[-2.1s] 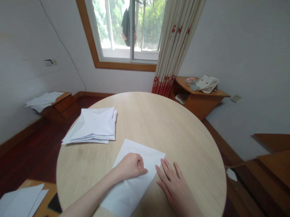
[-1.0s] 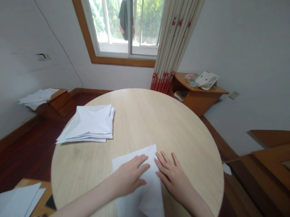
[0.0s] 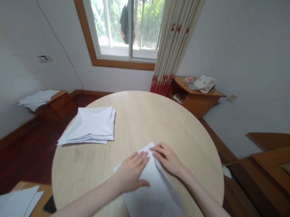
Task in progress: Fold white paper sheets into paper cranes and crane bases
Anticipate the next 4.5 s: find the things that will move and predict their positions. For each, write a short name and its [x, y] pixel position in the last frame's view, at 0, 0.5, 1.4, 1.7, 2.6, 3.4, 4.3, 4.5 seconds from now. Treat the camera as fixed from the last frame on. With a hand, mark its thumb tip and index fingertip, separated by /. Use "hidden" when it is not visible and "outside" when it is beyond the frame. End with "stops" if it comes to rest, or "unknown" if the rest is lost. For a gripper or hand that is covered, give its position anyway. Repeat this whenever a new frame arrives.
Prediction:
white paper sheet: [149, 184] [150, 184] [150, 183] [150, 181] [149, 174] [155, 154] [159, 153] [158, 152]
left hand: [151, 188]/[150, 160] [149, 178]/[150, 159] [145, 172]/[151, 170] [139, 166]/[148, 167] [144, 171]/[147, 159] [144, 168]/[145, 163] [140, 167]/[139, 169] [139, 165]/[140, 167]
right hand: [155, 151]/[151, 151] [156, 150]/[154, 152] [158, 158]/[151, 155] [165, 163]/[160, 167] [174, 184]/[159, 183] [159, 180]/[149, 168] [163, 185]/[155, 170] [167, 181]/[159, 169]

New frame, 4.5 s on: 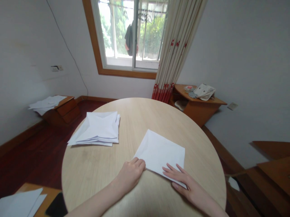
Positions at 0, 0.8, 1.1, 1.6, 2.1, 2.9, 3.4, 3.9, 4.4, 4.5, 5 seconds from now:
white paper sheet: [161, 156] [157, 153] [154, 153] [154, 156] [154, 155] [151, 156] [147, 156] [147, 155] [143, 149] stops
left hand: [142, 168]/[143, 170] [144, 164]/[143, 165] [146, 166]/[146, 168] [150, 175]/[148, 176] [150, 182]/[156, 171] [151, 183]/[156, 169] [152, 181]/[155, 167] [153, 179]/[156, 166] [146, 164]/[150, 158] stops
right hand: [169, 184]/[161, 172] [170, 154]/[177, 161] [164, 150]/[165, 142] [158, 156]/[158, 158] [158, 156]/[157, 159] [156, 155]/[155, 158] [153, 154]/[154, 156] [153, 154]/[153, 155] [157, 153]/[155, 152] [156, 153]/[158, 157] [156, 153]/[159, 160]

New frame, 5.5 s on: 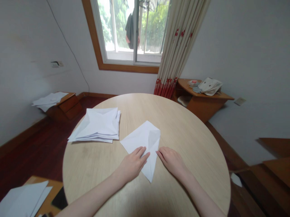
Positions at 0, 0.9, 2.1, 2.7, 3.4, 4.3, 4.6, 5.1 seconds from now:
white paper sheet: [143, 146] [144, 146] [144, 146] [144, 146] [144, 147] [151, 149] stops
left hand: [146, 161]/[150, 154] [146, 161]/[150, 154] [146, 160]/[150, 154] [146, 160]/[150, 154] [145, 160]/[148, 152] [147, 174]/[148, 155] [140, 179]/[145, 153] [132, 170]/[142, 159]
right hand: [158, 151]/[160, 156] [159, 158]/[159, 162] [157, 176]/[157, 185] [154, 174]/[156, 186] [158, 150]/[148, 148] [154, 160]/[151, 146] [155, 162]/[151, 146] [156, 157]/[151, 147]

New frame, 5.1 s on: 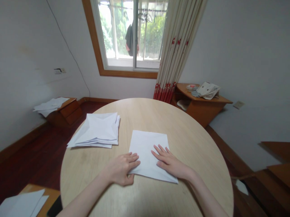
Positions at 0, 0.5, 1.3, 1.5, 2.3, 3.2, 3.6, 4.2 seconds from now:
white paper sheet: [150, 154] [151, 158] [148, 150] [147, 150] [145, 148] [144, 147] [145, 146] [147, 146]
left hand: [131, 177]/[141, 165] [139, 169]/[146, 164] [132, 149]/[125, 135] [132, 149]/[125, 135] [143, 156]/[143, 143] [142, 155]/[142, 142] [137, 157]/[141, 143] [132, 158]/[136, 141]
right hand: [155, 162]/[151, 152] [159, 159]/[150, 154] [167, 145]/[173, 129] [163, 147]/[172, 132] [147, 155]/[147, 140] [148, 153]/[144, 142] [154, 155]/[152, 141] [162, 155]/[162, 136]

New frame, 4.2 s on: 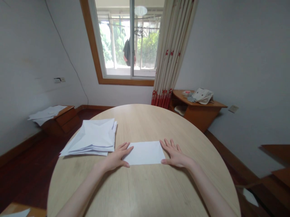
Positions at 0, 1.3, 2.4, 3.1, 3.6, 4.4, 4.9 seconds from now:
white paper sheet: [145, 153] [147, 158] [148, 148] [149, 150] [147, 162] [144, 158] [148, 158]
left hand: [129, 166]/[133, 147] [142, 169]/[142, 146] [137, 154]/[141, 140] [137, 159]/[142, 144] [139, 157]/[140, 153] [148, 175]/[146, 157] [143, 191]/[148, 161]
right hand: [161, 162]/[161, 141] [153, 151]/[151, 147] [161, 147]/[156, 145] [167, 149]/[159, 146] [152, 155]/[146, 151] [151, 158]/[146, 150] [152, 161]/[147, 155]

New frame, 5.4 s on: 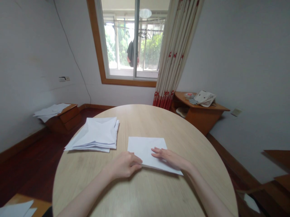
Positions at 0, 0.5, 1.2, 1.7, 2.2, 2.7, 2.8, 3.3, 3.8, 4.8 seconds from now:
left hand: [141, 164]/[142, 167] [139, 153]/[138, 152] [139, 152]/[143, 145] [141, 156]/[142, 146] [144, 161]/[143, 149] [145, 161]/[144, 149] [145, 161]/[143, 148] [141, 162]/[141, 148] [135, 162]/[137, 146] [134, 163]/[137, 140]
right hand: [158, 152]/[150, 155] [174, 143]/[157, 148] [152, 152]/[145, 143] [148, 155]/[146, 143] [149, 159]/[146, 147] [149, 162]/[146, 147] [150, 162]/[146, 147] [154, 162]/[145, 149] [158, 163]/[156, 143] [162, 146]/[161, 141]

